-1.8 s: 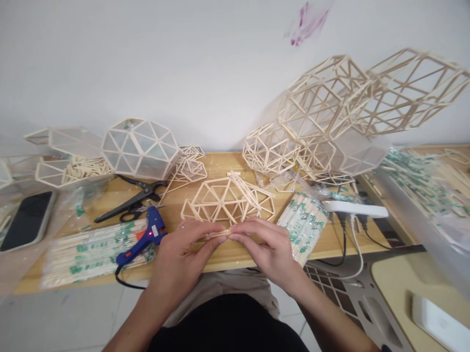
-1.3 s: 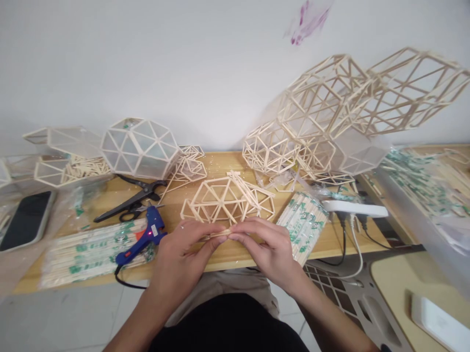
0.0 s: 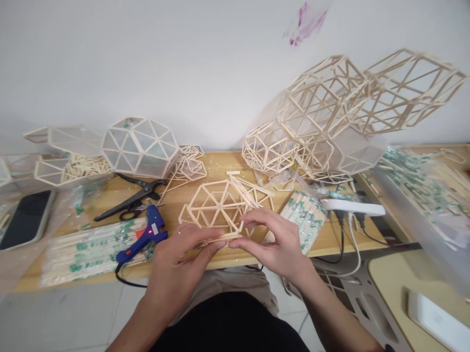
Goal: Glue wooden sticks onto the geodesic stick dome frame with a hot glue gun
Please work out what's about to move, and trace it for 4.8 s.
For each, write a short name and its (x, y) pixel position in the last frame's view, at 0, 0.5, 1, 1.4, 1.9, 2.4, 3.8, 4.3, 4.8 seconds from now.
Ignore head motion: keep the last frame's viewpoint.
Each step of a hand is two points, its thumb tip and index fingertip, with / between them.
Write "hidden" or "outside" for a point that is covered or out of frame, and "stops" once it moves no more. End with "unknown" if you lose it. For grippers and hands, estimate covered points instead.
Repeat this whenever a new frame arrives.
small wooden stick dome frame: (217, 210) (212, 218) (211, 220) (211, 220) (211, 220) (206, 217) (205, 217) stops
left hand: (220, 240)/(223, 235) (211, 249)/(217, 245) (207, 251)/(213, 248) (207, 253)/(213, 248) (213, 254)/(217, 249) (209, 251)/(212, 245) (202, 258)/(213, 247) (202, 261)/(213, 241) (182, 210)/(167, 190)
right hand: (231, 245)/(240, 224) (237, 199)/(241, 199) (235, 200)/(237, 190) (232, 201)/(236, 196) (232, 199)/(228, 195) (219, 259)/(218, 190) (208, 260)/(221, 189) stops

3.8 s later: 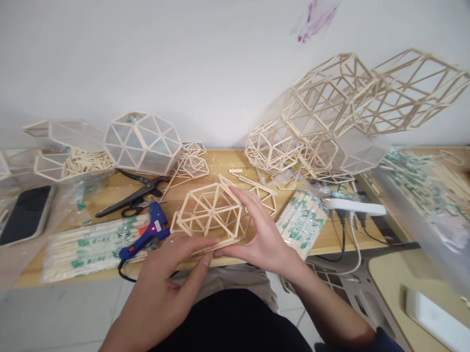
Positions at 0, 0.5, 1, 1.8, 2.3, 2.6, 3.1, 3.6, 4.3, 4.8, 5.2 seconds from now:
small wooden stick dome frame: (211, 214) (210, 213) (209, 211) (203, 225) (204, 233) (206, 233) (205, 235) (205, 235) (213, 230) stops
left hand: (207, 255)/(219, 243) (208, 257)/(219, 238) (187, 207)/(171, 186) (207, 194)/(199, 198) (207, 198)/(198, 207) (212, 201)/(201, 208) (212, 201)/(202, 209) (211, 202)/(202, 204) (135, 209)/(143, 209) (150, 235)/(145, 217) (195, 196)/(196, 207)
right hand: (213, 257)/(227, 186) (212, 253)/(227, 188) (211, 256)/(228, 189) (236, 210)/(219, 199) (234, 212)/(217, 203) (219, 258)/(219, 202) (207, 285)/(213, 202) (209, 287)/(213, 203) (219, 276)/(226, 198) (217, 266)/(222, 197) (221, 269)/(227, 192)

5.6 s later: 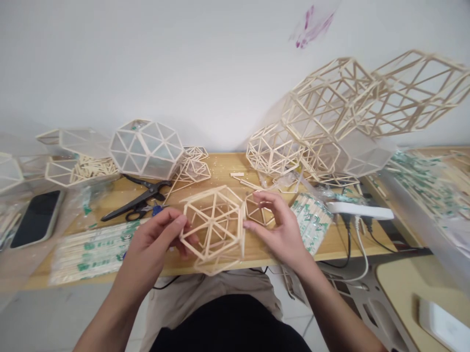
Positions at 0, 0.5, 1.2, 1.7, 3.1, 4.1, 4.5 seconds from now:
small wooden stick dome frame: (214, 229) (212, 230) (227, 213) (237, 217) stops
left hand: (189, 214)/(187, 229) (180, 237)/(176, 240) (213, 239)/(217, 233) (223, 225)/(218, 228) (226, 230)/(223, 242) (234, 235)/(247, 230) (232, 236)/(247, 231)
right hand: (242, 221)/(253, 197) (225, 244)/(229, 199) (238, 193)/(231, 176) (259, 226)/(273, 218) (251, 230)/(260, 213) (246, 235)/(252, 224) (246, 233)/(252, 222)

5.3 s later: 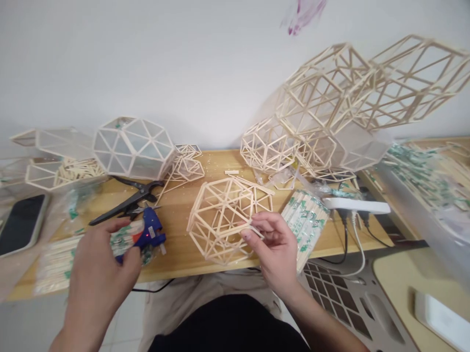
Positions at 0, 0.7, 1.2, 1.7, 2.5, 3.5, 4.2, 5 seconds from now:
small wooden stick dome frame: (224, 220) (217, 219) (210, 221) (207, 222) (210, 223) (211, 222) (210, 220) (204, 219)
blue hot glue gun: (147, 236) (141, 253) (136, 269) (146, 247) (159, 242) (106, 263) (142, 248) (135, 250)
right hand: (241, 230)/(252, 220) (232, 232)/(241, 223) (225, 238)/(232, 229) (221, 243)/(226, 232) (221, 245)/(226, 235) (224, 238)/(232, 228) (229, 233)/(239, 224) (221, 241)/(230, 234)

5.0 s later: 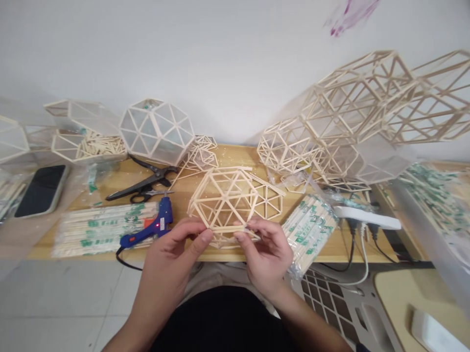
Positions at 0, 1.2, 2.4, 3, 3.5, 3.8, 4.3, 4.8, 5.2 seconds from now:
small wooden stick dome frame: (223, 207) (225, 208) (224, 207) (224, 207) (223, 205) (221, 205) (223, 206) (228, 210) (232, 212)
left hand: (210, 231)/(209, 232) (214, 229)/(212, 216) (210, 226)/(206, 218) (210, 225)/(206, 216) (214, 233)/(221, 225) (216, 233)/(221, 227) (215, 230)/(218, 227) stops
right hand: (238, 230)/(249, 225) (238, 228)/(247, 223) (235, 232)/(241, 224) (234, 233)/(240, 225) (234, 234)/(241, 220) (232, 234)/(241, 219) (228, 235)/(240, 224) (231, 234)/(248, 221) (227, 238)/(246, 224)

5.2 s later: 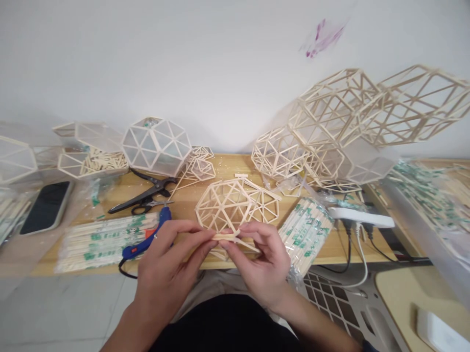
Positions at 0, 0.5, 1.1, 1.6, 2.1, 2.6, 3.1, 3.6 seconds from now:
blue hot glue gun: (154, 239) (154, 239) (157, 236) (133, 236) (137, 272) (151, 266) (164, 259) (162, 257)
left hand: (207, 237)/(214, 231) (205, 237)/(211, 234) (151, 241)/(150, 218) (143, 240)/(137, 234) (142, 282)/(148, 262) (158, 278)/(164, 272) (173, 268)/(172, 271) (172, 267)/(178, 260)

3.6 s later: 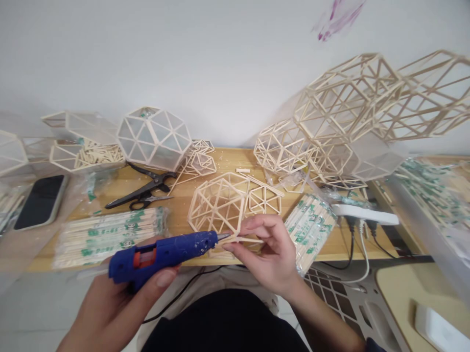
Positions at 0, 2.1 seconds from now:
blue hot glue gun: (162, 255) (138, 240)
left hand: (172, 266)/(179, 259) (151, 250)/(154, 252)
right hand: (226, 249)/(245, 227) (239, 239)/(256, 203)

